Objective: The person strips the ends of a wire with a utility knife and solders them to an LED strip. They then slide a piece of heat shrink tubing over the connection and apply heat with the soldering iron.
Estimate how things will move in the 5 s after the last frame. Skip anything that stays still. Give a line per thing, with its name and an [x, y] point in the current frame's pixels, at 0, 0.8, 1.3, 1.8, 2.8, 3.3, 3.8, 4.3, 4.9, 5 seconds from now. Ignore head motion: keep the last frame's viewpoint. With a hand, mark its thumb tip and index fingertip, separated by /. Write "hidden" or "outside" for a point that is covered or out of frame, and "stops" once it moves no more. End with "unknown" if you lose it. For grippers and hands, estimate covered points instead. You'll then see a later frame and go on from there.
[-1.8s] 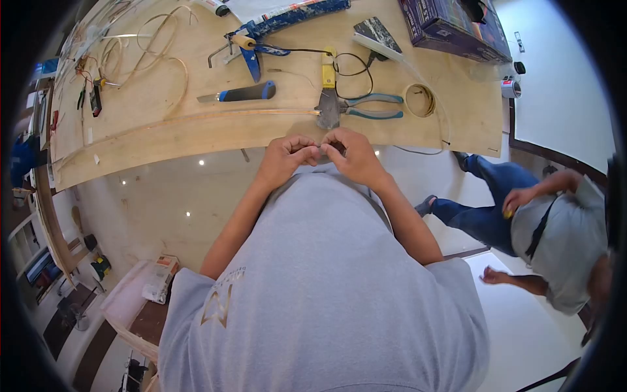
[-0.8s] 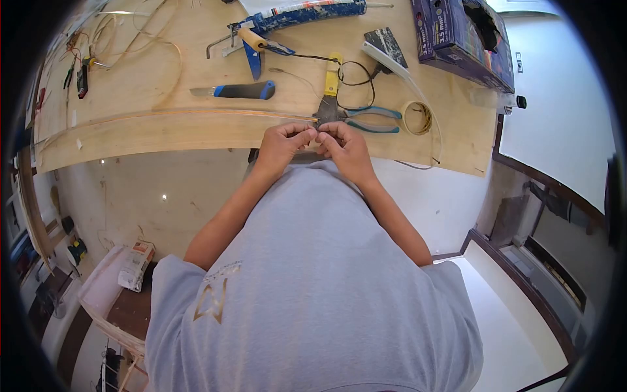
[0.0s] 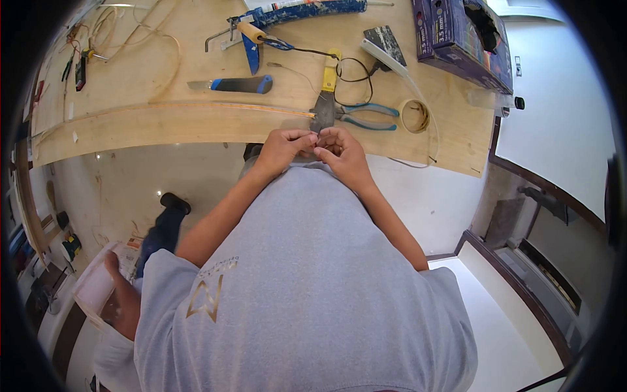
blue and black utility knife: [236, 85] [236, 85] [236, 85] [237, 83] [318, 154] [323, 155] [316, 141] [315, 137] stops
short thin insulated wire: [317, 140] [296, 121] [284, 119] [252, 133] [303, 114] [307, 115] [312, 117] stops
left hand: [314, 138]/[316, 139] [294, 126]/[295, 129] [278, 123]/[280, 123] [246, 146]/[252, 133] [296, 118]/[299, 111] [303, 119]/[303, 110] [305, 121]/[309, 113] stops
right hand: [318, 149]/[321, 136] [336, 133]/[336, 132] [325, 126]/[325, 122] [221, 87]/[218, 79] [314, 150]/[326, 139] [316, 144]/[328, 133] [308, 144]/[323, 126] [309, 142]/[319, 127] [309, 147]/[321, 125] [309, 147]/[321, 125]

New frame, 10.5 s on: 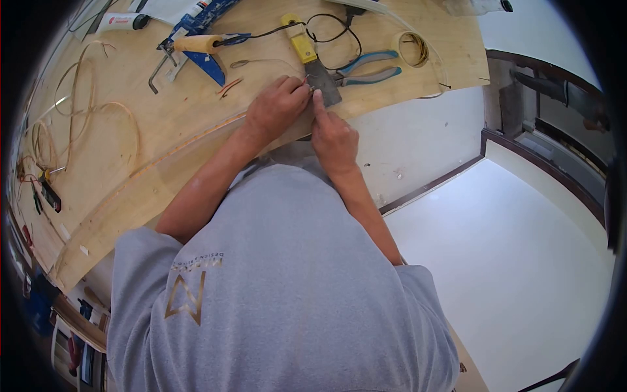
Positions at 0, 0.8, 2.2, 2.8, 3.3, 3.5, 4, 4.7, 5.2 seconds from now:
blue and black utility knife: [316, 106] [316, 107] [324, 124] [317, 109] [343, 123] [348, 123] [352, 118] [353, 111] [358, 111]
left hand: [307, 97]/[306, 91] [307, 97]/[306, 92] [307, 97]/[306, 92] [306, 98]/[306, 91] [307, 99]/[309, 87] [308, 101]/[309, 85] [309, 95]/[311, 84] [318, 99]/[312, 95] [321, 94]/[314, 91]
right hand: [320, 120]/[319, 93] [320, 120]/[319, 93] [320, 117]/[321, 93] [319, 123]/[319, 94] [335, 111]/[337, 89] [336, 109]/[337, 88] [339, 107]/[338, 87] [337, 102]/[334, 80] [344, 101]/[340, 79]

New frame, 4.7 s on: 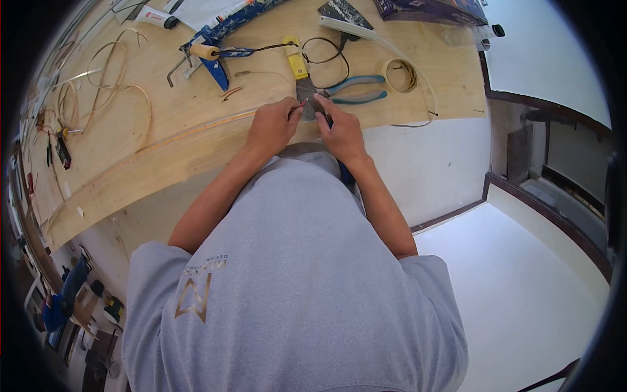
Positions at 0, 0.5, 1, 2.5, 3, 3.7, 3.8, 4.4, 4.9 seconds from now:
blue and black utility knife: [331, 125] [334, 126] [338, 121] [340, 109] [351, 113] [352, 121] [350, 123] [194, 103] [206, 101]
short thin insulated wire: [302, 104] [302, 103] [302, 97] [270, 116] [265, 118] [241, 122] [226, 133] [197, 157] [277, 149]
left hand: [301, 111]/[296, 108] [302, 107]/[298, 104] [301, 101]/[298, 99] [268, 119]/[263, 118] [263, 123]/[259, 119] [242, 130]/[236, 119] [227, 140]/[225, 132] [192, 163]/[198, 156] [274, 154]/[279, 153]
right hand: [318, 116]/[318, 96] [324, 115]/[322, 96] [328, 116]/[324, 94] [330, 109]/[318, 93] [331, 108]/[326, 89] [352, 120]/[336, 115] [346, 130]/[332, 115] [188, 124]/[179, 120] [277, 143]/[275, 140]

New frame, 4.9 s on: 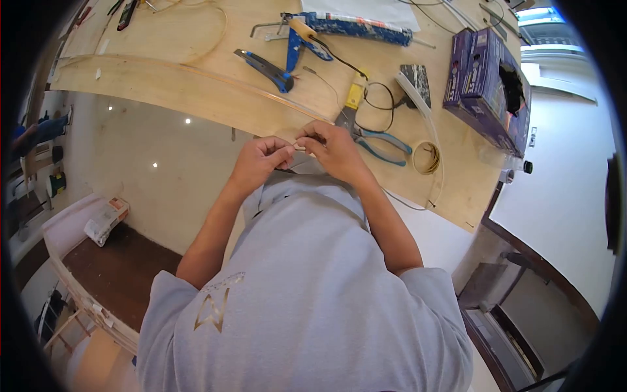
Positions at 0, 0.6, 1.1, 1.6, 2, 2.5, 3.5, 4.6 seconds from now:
short thin insulated wire: [296, 147] [332, 161] [292, 162] [291, 151] [284, 160] [317, 152] [270, 59] [355, 142]
wooden-handled soldering iron: [301, 29] [301, 29] [301, 29] [301, 29] [314, 11] outside [549, 61] [375, 111]
left hand: [291, 149]/[294, 152] [329, 168]/[329, 165] [290, 168]/[291, 165] [289, 159]/[290, 158] [280, 170]/[281, 167] [317, 159]/[317, 161] [267, 54]/[263, 59] [352, 148]/[355, 145]
right hand: [301, 141]/[300, 138] [343, 161]/[341, 157] [349, 115]/[347, 112] [304, 95]/[304, 85] [291, 16]/[303, 8] outside [567, 94]/[552, 69] [366, 138]/[374, 121]

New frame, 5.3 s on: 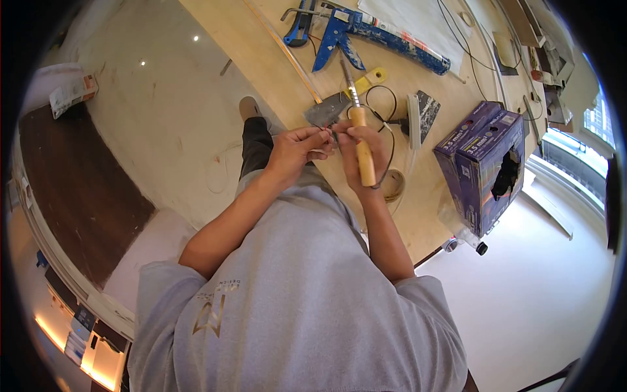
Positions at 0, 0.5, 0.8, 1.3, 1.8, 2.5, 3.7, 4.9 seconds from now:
short thin insulated wire: [327, 128] [324, 114] [328, 111] [325, 108] stops
wooden-handled soldering iron: [359, 120] [385, 112] [385, 112] [384, 116] stops
left hand: [323, 134]/[329, 136] [325, 119]/[330, 124] [330, 115]/[334, 119] stops
right hand: [342, 138]/[349, 130] [412, 115]/[395, 109] [409, 114]/[391, 110] [405, 119]/[393, 113] [400, 120]/[389, 113] stops

